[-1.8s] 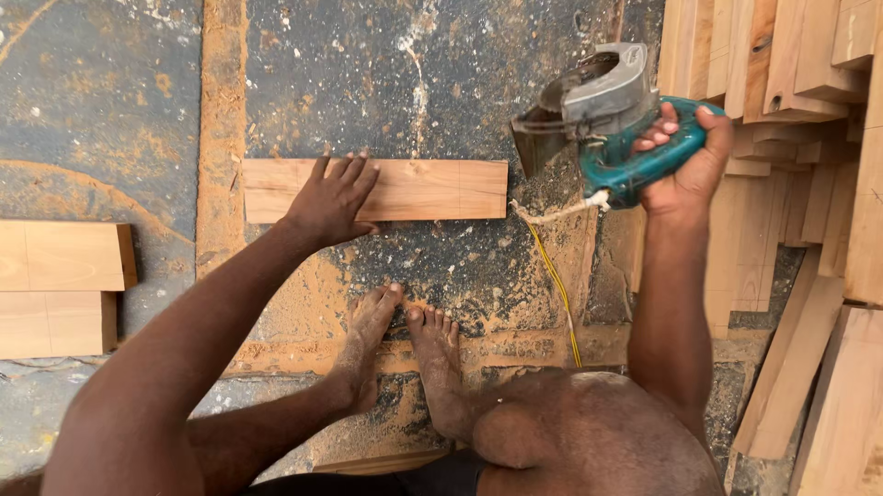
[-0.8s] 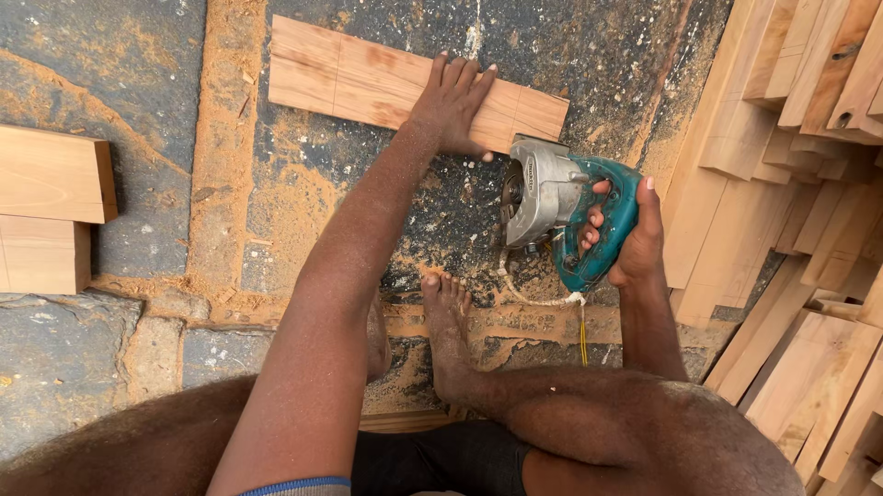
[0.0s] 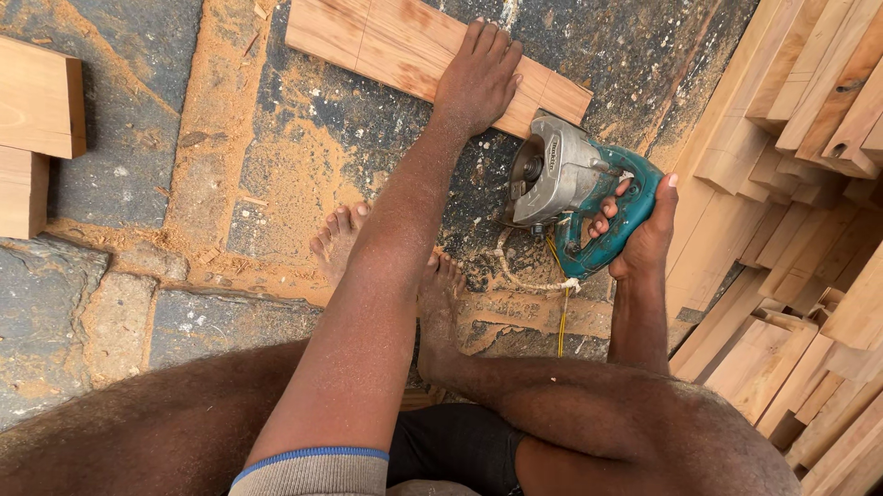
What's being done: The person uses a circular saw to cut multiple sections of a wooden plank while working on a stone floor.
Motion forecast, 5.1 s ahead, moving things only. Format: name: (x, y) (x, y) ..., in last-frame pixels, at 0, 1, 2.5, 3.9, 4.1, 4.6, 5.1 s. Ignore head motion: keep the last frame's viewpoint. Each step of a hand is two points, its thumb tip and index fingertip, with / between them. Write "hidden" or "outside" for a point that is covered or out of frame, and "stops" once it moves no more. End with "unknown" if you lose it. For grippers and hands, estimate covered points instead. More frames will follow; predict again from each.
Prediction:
teal and silver circular saw: (579, 190) (585, 184) (593, 166) (608, 136) (612, 129) (625, 104) (680, 20)
short reddish wooden plank: (439, 56) (439, 61) (438, 67) (433, 61) (432, 61) (433, 61) (441, 82)
left hand: (520, 75)/(510, 38) (519, 76)/(511, 40) (520, 76)/(515, 41) (519, 77)/(514, 41) (520, 77)/(515, 40) (519, 76)/(515, 37) (499, 149)/(514, 69)
right hand: (681, 177)/(625, 191) (688, 171)/(624, 176) (705, 149)/(637, 156) (728, 111)/(661, 127) (734, 98)/(664, 115) (749, 74)/(678, 89) outside

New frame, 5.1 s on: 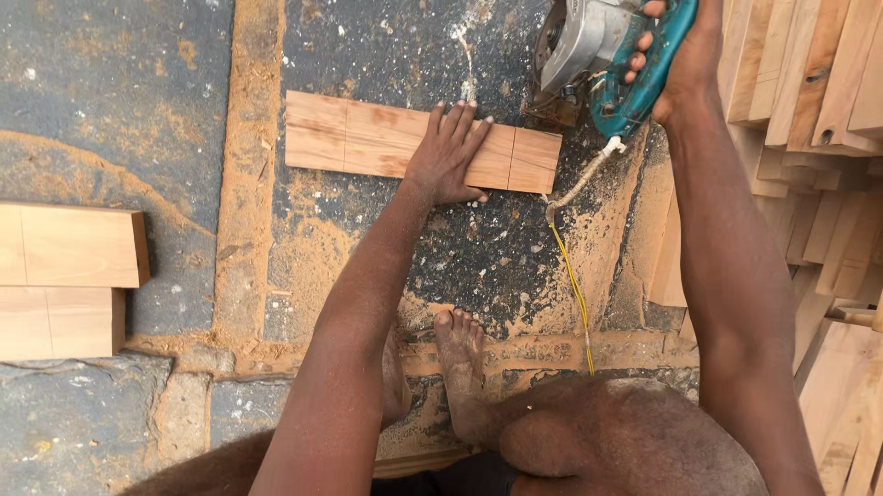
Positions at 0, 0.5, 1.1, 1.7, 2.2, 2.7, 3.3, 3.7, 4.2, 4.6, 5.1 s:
teal and silver circular saw: (614, 52) (721, 171) (559, 211) (550, 202) (546, 202) (548, 197) (553, 184) (556, 179) (561, 171) (564, 160) (570, 143)
short reddish wooden plank: (422, 143) (426, 91) (417, 99) stops
left hand: (485, 190)/(483, 120) (495, 97)/(473, 65) (486, 119)/(470, 79) (490, 115)/(475, 73) stops
right hand: outside/(656, 18) outside/(784, 180) (651, 187)/(596, 195) (641, 186)/(587, 192) (638, 184)/(583, 192) (639, 182)/(588, 191) (647, 166)/(593, 174) (652, 159)/(596, 169) (654, 147)/(605, 164) (659, 132)/(606, 151) (669, 107)/(611, 126)

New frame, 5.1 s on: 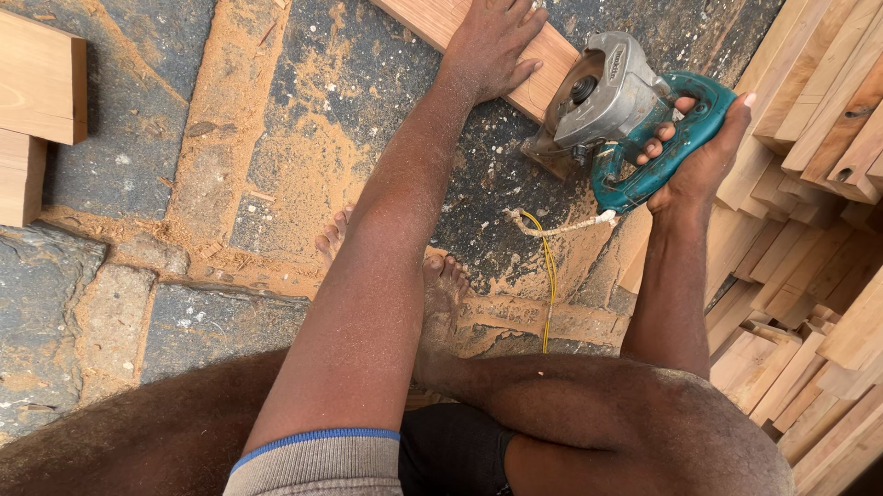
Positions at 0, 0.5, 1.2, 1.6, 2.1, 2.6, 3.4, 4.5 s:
teal and silver circular saw: (633, 117) (645, 98) (688, 28) (713, 65) (713, 51) (698, 55) (744, 161) (613, 146)
short reddish wooden plank: (465, 23) (465, 23) (454, 23) (461, 12) outside outside (431, 22) (450, 27)
left hand: (542, 58)/(540, 4) (540, 54)/(538, 0) (521, 95)/(523, 5) (471, 101)/outside (483, 14)/outside (380, 82)/outside (473, 97)/outside (540, 28)/(530, 0)
right hand: (758, 103)/(681, 109) (772, 79)/(697, 95) outside/(777, 4) (808, 86)/(773, 79) (802, 72)/(766, 63) (783, 72)/(755, 68) (843, 169)/(862, 140) (696, 117)/(685, 107)

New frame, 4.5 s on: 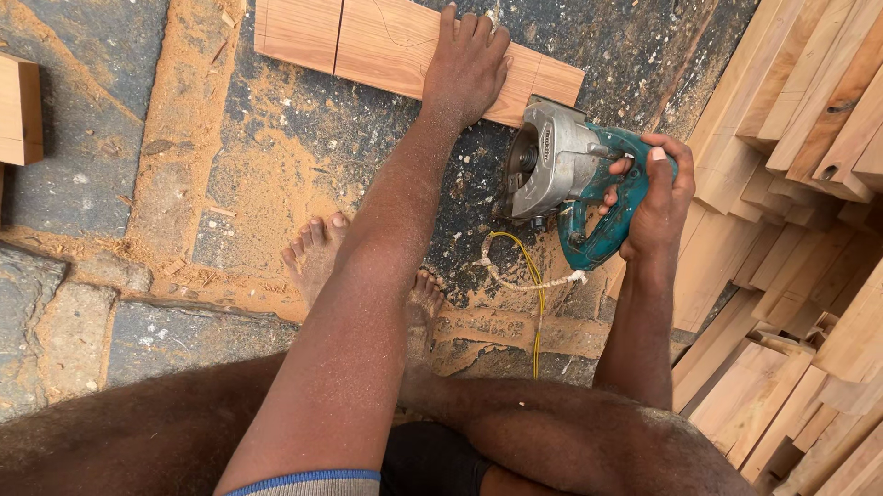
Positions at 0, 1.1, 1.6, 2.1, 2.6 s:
teal and silver circular saw: (579, 176) (587, 160) (587, 156) (599, 135) (611, 108)
right hand: (659, 150)/(649, 138) (670, 128)/(660, 120) (679, 119)/(668, 108) (692, 93)/(680, 84) (713, 53)/(696, 47)

